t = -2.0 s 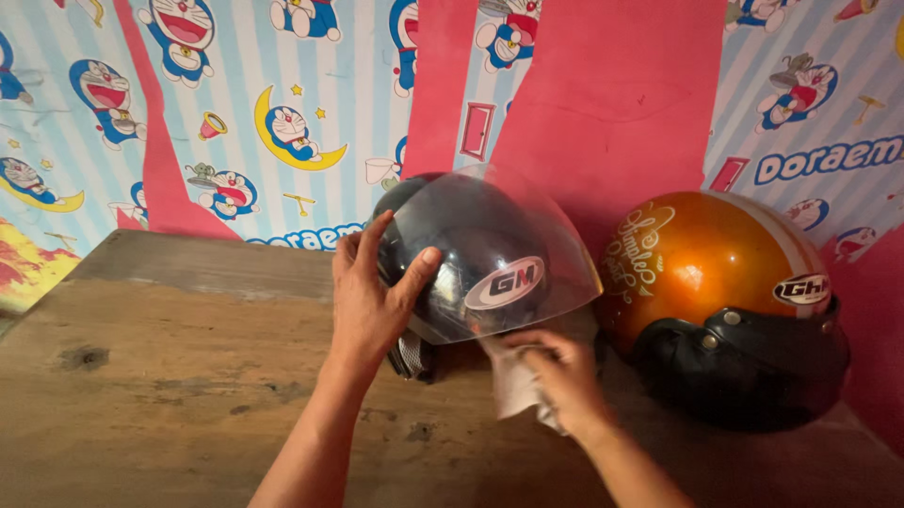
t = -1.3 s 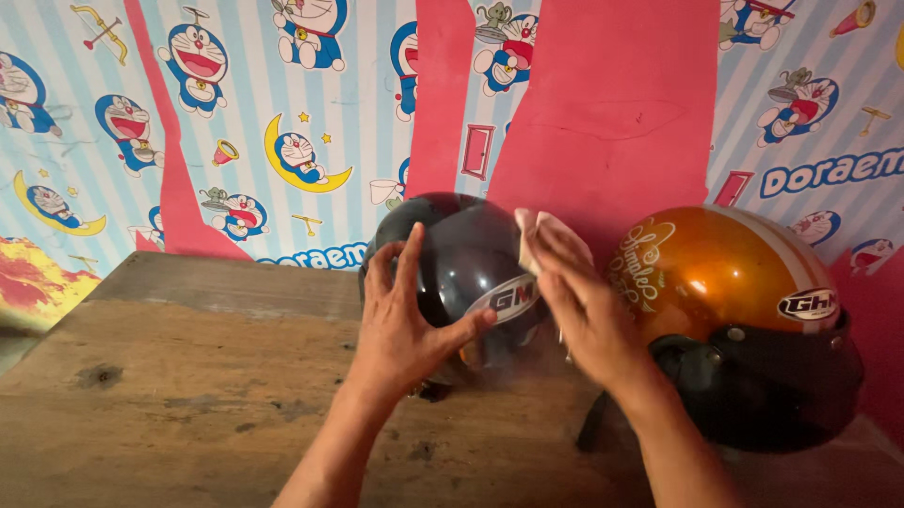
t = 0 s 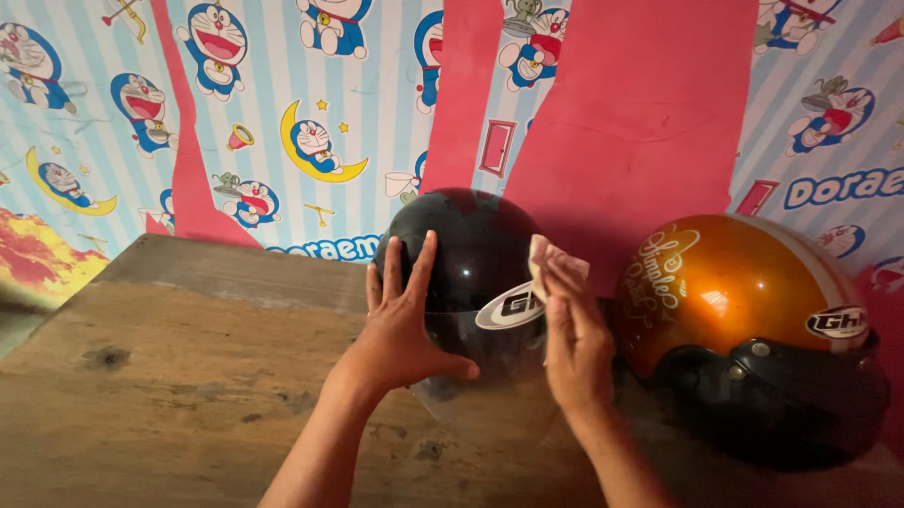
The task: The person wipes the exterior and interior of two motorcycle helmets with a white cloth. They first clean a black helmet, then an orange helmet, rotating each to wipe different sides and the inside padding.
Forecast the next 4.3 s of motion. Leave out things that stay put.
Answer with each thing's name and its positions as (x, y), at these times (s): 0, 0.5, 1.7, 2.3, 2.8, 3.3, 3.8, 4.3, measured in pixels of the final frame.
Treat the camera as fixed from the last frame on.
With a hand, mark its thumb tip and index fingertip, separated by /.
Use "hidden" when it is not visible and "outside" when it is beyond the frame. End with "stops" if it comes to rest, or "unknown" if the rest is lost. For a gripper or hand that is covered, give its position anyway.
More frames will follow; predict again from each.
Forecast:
white cloth: (557, 271) (542, 257) (552, 307) (574, 317) (541, 364) (537, 371) (551, 367) (559, 314)
left hand: (473, 378)/(428, 232) (473, 380)/(430, 233) (480, 386)/(433, 234) (538, 345)/(469, 246) (532, 343)/(468, 246) (530, 345)/(469, 246) (537, 349)/(525, 276) (535, 345)/(517, 326)
right hand: (556, 294)/(539, 265) (544, 276)/(527, 249) (563, 346)/(565, 301) (574, 328)/(584, 282) (526, 374)/(541, 367) (523, 380)/(544, 343) (550, 362)/(570, 321) (546, 360)/(560, 314)

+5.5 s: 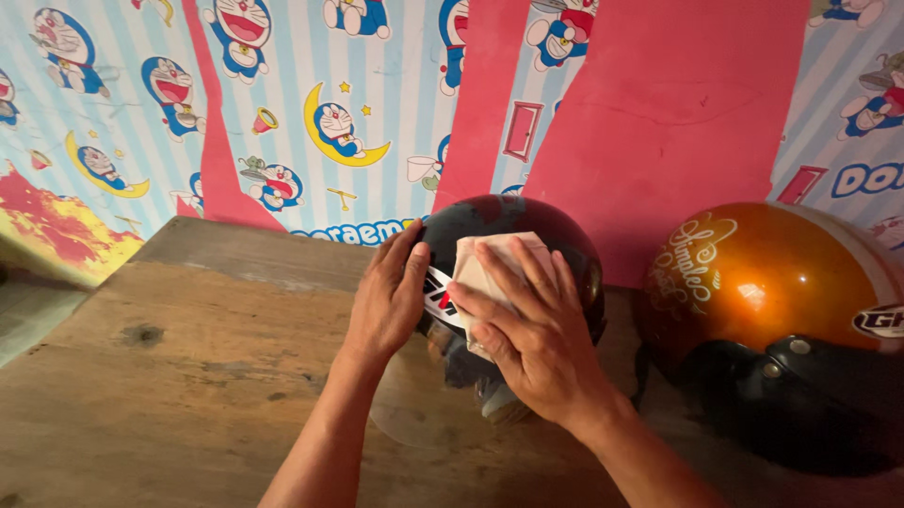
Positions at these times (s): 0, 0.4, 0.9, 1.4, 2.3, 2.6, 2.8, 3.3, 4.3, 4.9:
white cloth: (494, 279) (514, 295) (452, 256) (457, 233) (483, 214) (453, 212) (466, 223) (506, 220) (558, 400) (581, 293)
left hand: (419, 246)/(417, 222) (411, 247)/(413, 221) (398, 248)/(413, 224) (398, 248)/(413, 224) (404, 250)/(412, 224) (395, 249)/(396, 218) (384, 243)/(389, 215) (413, 249)/(406, 227) (412, 248)/(409, 223) (536, 280)/(471, 213)
right hand: (479, 328)/(457, 293) (497, 353)/(478, 326) (425, 309)/(414, 268) (437, 265)/(436, 233) (459, 257)/(455, 223) (430, 233)/(429, 208) (402, 257)/(406, 238) (504, 222)/(497, 194) (601, 347)/(584, 328) (582, 317)/(592, 270)

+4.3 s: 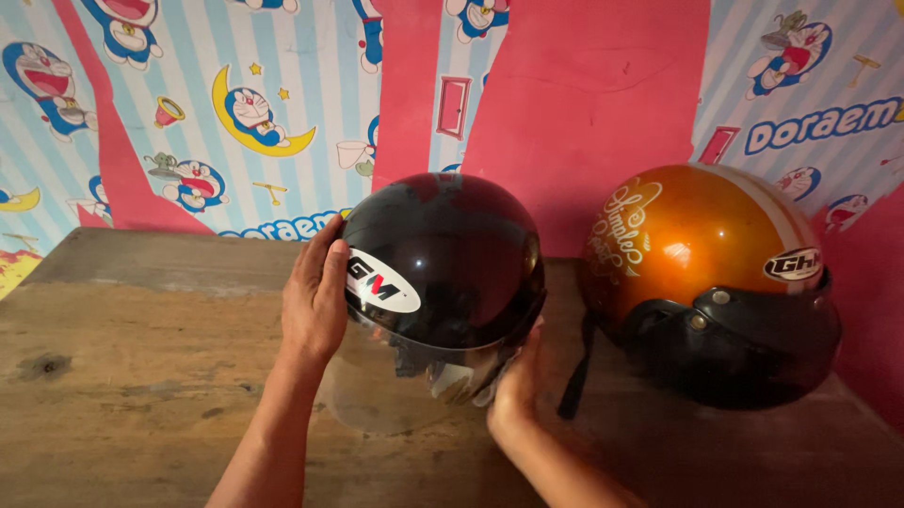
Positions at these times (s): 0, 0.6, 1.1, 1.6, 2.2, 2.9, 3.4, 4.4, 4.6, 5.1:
black helmet with clear visor: (438, 279) (426, 274) (431, 274) (433, 277) (432, 273) (411, 292) (455, 301) (434, 297) stops
white cloth: (506, 378) (512, 272) (490, 268) (474, 239) (422, 196) (520, 298) (565, 282) (544, 258) (507, 271) (512, 295)
left hand: (338, 243)/(335, 217) (464, 263)/(392, 201) (448, 271)/(392, 205) (418, 254)/(394, 204) (439, 269)/(367, 192) (491, 261)/(422, 185) (501, 289)/(468, 205) (464, 276)/(441, 214) stops
right hand: (541, 322)/(526, 306) (514, 294)/(520, 248) (464, 309)/(464, 255) (446, 283)/(442, 233) (390, 231)/(380, 191) (501, 277)/(478, 270) (564, 254)/(526, 257) (547, 246)/(537, 220) (503, 286)/(511, 228) (480, 346)/(478, 300)

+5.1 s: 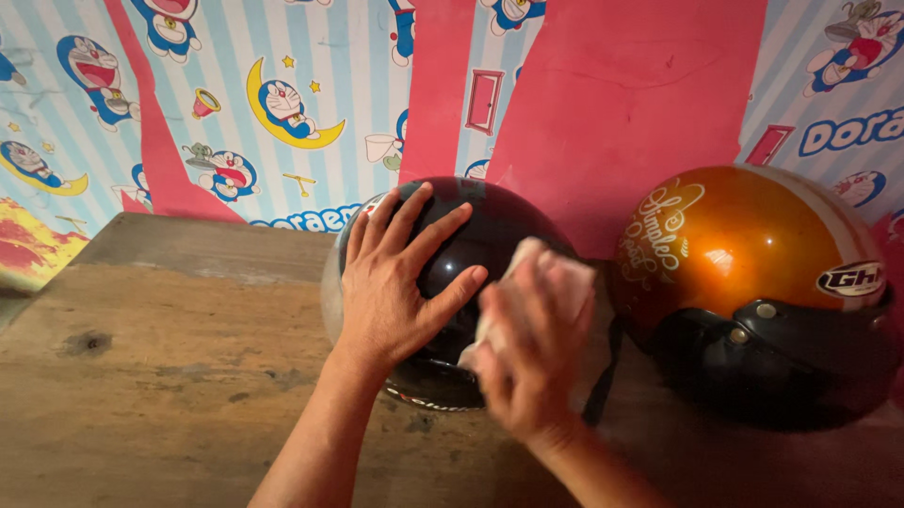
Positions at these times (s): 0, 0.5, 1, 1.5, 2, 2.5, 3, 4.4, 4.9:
white cloth: (534, 294) (457, 366) (576, 299) (553, 280) (550, 266) (570, 273) (557, 291) (560, 302) (555, 266)
left hand: (482, 272)/(464, 209) (475, 264)/(461, 205) (475, 247)/(457, 197) (509, 276)/(462, 186) (498, 289)/(469, 191) (517, 268)/(467, 189) (540, 282)/(460, 184) (497, 316)/(467, 198) (494, 303)/(468, 194)
right hand: (498, 345)/(499, 297) (422, 396)/(406, 358) (590, 292)/(575, 248) (570, 268)/(561, 235) (565, 265)/(544, 229) (570, 255)/(555, 234) (571, 274)/(549, 252) (569, 279)/(531, 260) (547, 250)/(518, 244)

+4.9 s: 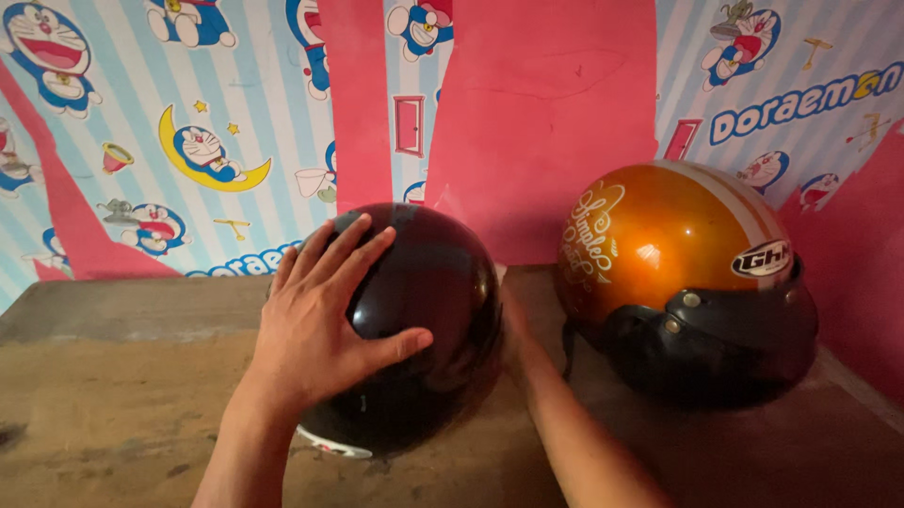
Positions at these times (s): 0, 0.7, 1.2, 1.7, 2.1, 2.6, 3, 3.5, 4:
black helmet with clear visor: (388, 329) (384, 319) (374, 321) (370, 325) (370, 328) (361, 334) (365, 331) (364, 324) (356, 336)
white cloth: (500, 282) (481, 245) (481, 259) (461, 270) (433, 340) (434, 256) (443, 243) (390, 428) (405, 351)
left hand: (426, 339)/(384, 231) (423, 332)/(384, 228) (412, 312)/(378, 227) (406, 304)/(379, 228) (396, 291)/(379, 231) (385, 283)/(377, 234) (382, 279)/(377, 234) (382, 278)/(375, 233) (361, 271)/(369, 235)
right hand: (490, 268)/(462, 264) (484, 230)/(458, 225) (475, 276)/(470, 229) (455, 281)/(447, 235) (405, 390)/(409, 318) (436, 248)/(429, 211) (436, 241)/(425, 206) (385, 485)/(330, 467) (372, 430)/(351, 391)

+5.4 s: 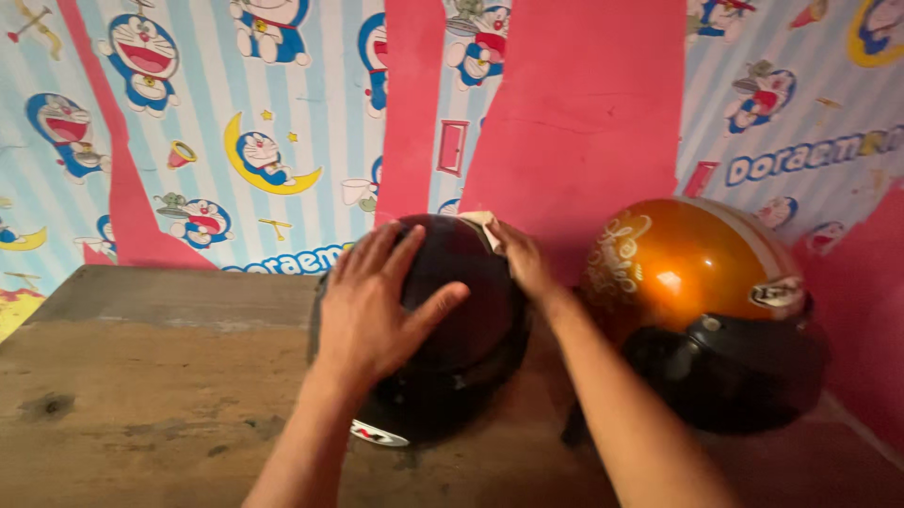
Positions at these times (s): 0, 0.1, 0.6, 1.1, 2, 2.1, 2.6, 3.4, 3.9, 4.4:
black helmet with clear visor: (421, 327) (408, 332) (414, 338) (421, 331) (409, 335) stops
white cloth: (483, 229) (497, 255) (501, 259) (524, 307) (528, 321) (533, 326) (485, 358) (434, 434) (470, 381) (482, 298)
left hand: (464, 288)/(414, 220) (452, 271)/(408, 237) (484, 309)/(456, 231) (475, 308)/(450, 232) (475, 309)/(444, 237) (478, 309)/(444, 237) (476, 308)/(444, 238) (477, 305)/(443, 238) (479, 307)/(443, 238) (353, 267)/(329, 228)
right hand: (501, 238)/(487, 215) (511, 261)/(495, 258) (513, 257)/(497, 248) (519, 284)/(494, 285) (537, 330)/(523, 296) (538, 335)/(530, 302) (454, 420)/(451, 393) (435, 475)/(391, 464) (455, 441)/(442, 404) (474, 308)/(477, 256)

